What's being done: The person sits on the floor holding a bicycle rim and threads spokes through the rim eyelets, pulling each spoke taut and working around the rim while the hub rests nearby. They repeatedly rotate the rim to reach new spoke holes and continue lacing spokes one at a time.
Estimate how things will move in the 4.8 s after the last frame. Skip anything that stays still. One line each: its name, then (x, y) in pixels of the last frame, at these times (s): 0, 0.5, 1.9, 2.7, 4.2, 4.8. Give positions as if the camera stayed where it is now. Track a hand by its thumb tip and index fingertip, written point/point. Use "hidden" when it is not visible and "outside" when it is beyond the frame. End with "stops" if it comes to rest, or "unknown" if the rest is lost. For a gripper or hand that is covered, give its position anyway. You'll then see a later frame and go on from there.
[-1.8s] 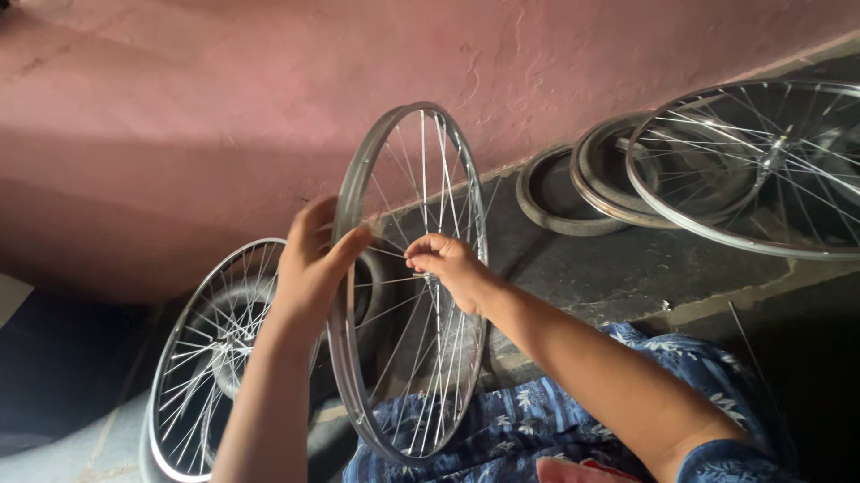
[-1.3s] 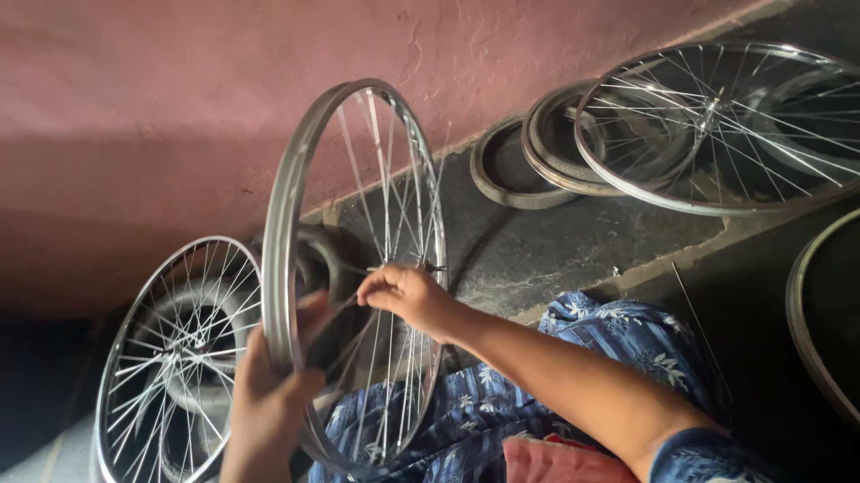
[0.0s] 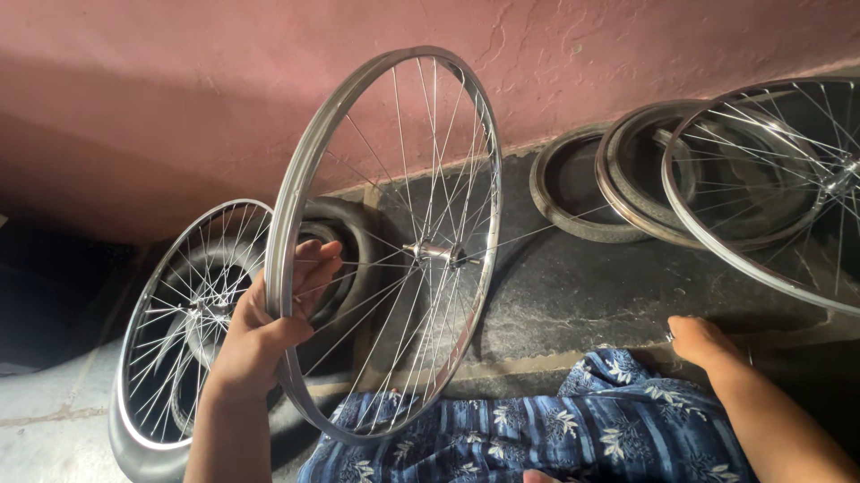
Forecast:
silver spoked bicycle wheel: (387, 246) (403, 270) (459, 310) (456, 318) (448, 309) (448, 301)
left hand: (304, 336)/(313, 246) (384, 373)/(372, 290) (504, 363)/(513, 362) (511, 354)/(521, 347) (490, 377)/(499, 353) (493, 364)/(512, 354)
right hand: (668, 328)/(666, 326) (609, 351)/(598, 348) (583, 482)/(573, 475) (528, 400)/(517, 383) (519, 467)/(567, 434) (519, 465)/(560, 431)

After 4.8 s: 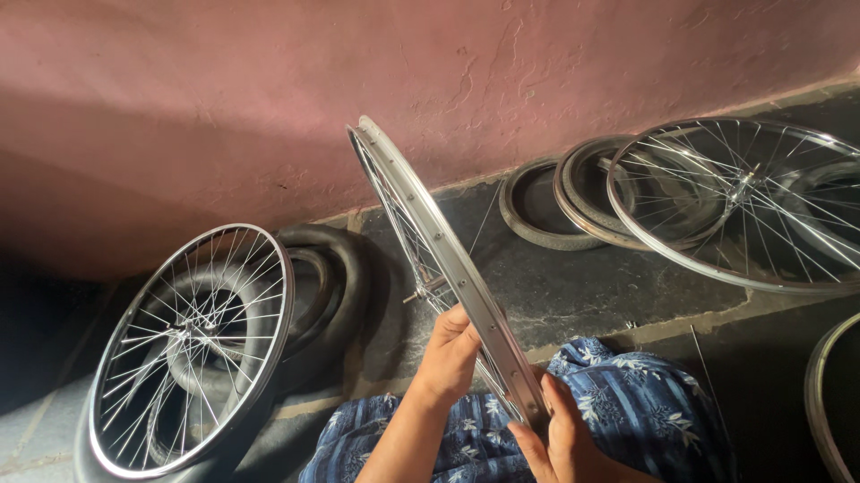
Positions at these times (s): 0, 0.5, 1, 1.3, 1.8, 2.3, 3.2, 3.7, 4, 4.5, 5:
silver spoked bicycle wheel: (446, 279) (410, 284) (370, 281) (378, 283) (403, 284) (399, 305) (378, 295) (390, 292) (392, 295) (391, 303) (392, 305)
left hand: (490, 321)/(503, 316) (426, 347)/(392, 301) (309, 375)/(307, 323) (323, 378)/(319, 326) (344, 360)/(340, 309) (353, 356)/(346, 322) (303, 403)/(301, 356) (315, 415)/(319, 368) (333, 412)/(331, 364) (344, 424)/(339, 377) (348, 437)/(345, 393)
right hand: (515, 425)/(548, 380) (451, 463)/(452, 387) (521, 425)/(513, 400) (519, 425)/(518, 411) (474, 429)/(483, 400) (471, 433)/(501, 416) (483, 427)/(494, 421) (499, 270)/(515, 259) (465, 256)/(457, 246) (402, 315)/(369, 300) (393, 295)/(404, 293)

